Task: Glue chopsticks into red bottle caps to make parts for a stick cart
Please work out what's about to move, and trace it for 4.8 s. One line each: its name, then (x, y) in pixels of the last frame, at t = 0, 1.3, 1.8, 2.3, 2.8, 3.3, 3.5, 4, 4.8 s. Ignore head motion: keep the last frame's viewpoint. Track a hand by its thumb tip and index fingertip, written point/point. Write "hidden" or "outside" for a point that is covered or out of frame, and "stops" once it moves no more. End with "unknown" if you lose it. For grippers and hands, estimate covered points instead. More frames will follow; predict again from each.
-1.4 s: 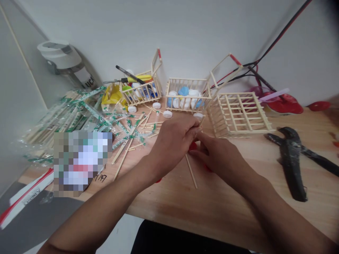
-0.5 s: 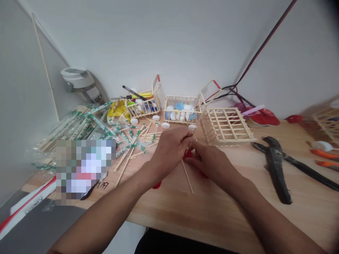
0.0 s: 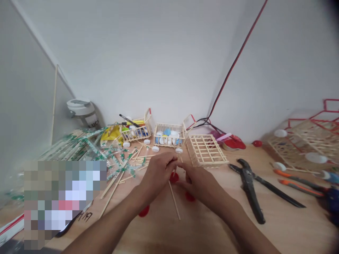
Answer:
left hand: (177, 161)/(175, 170) (175, 163)/(176, 170) (176, 161)/(174, 170) (177, 162)/(175, 171) (176, 163)/(174, 172) (180, 163)/(177, 172) (180, 164)/(177, 173) (173, 181)/(175, 172) (173, 176)/(175, 174)
right hand: (180, 181)/(177, 169) (180, 165)/(175, 152) (204, 155)/(198, 141) (198, 156)/(190, 150) (194, 157)/(187, 153) (182, 162)/(179, 159) (181, 161)/(180, 160) (180, 163)/(179, 164) (178, 165)/(177, 167)

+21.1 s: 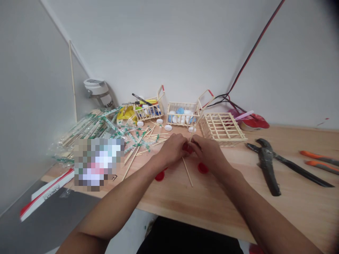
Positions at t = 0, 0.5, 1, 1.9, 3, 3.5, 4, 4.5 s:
left hand: (188, 152)/(184, 150) (188, 152)/(186, 150) (188, 153)/(186, 150) (188, 152)/(186, 150) (188, 153)/(185, 150) (189, 152)/(186, 150) (188, 154)/(187, 149) (185, 151)/(190, 145)

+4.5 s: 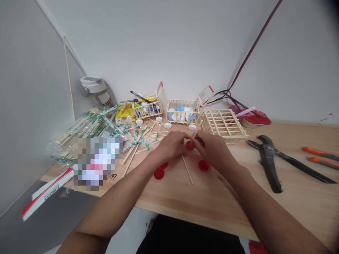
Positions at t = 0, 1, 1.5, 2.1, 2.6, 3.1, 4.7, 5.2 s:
red bottle cap: (190, 145) (183, 137) stops
short wooden chopstick: (194, 135) (186, 123) (186, 124) stops
left hand: (185, 149)/(191, 143) (167, 138)/(172, 137) (167, 132)/(168, 136) (171, 128)/(175, 127) (169, 125)/(173, 126) (174, 126)/(167, 135) unknown
right hand: (193, 139)/(197, 145) (186, 128)/(186, 132) (186, 131)/(186, 133) (187, 131)/(186, 132) (211, 144)/(217, 156) (208, 170)/(206, 160) (124, 195)/(116, 194) (128, 178)/(126, 180)

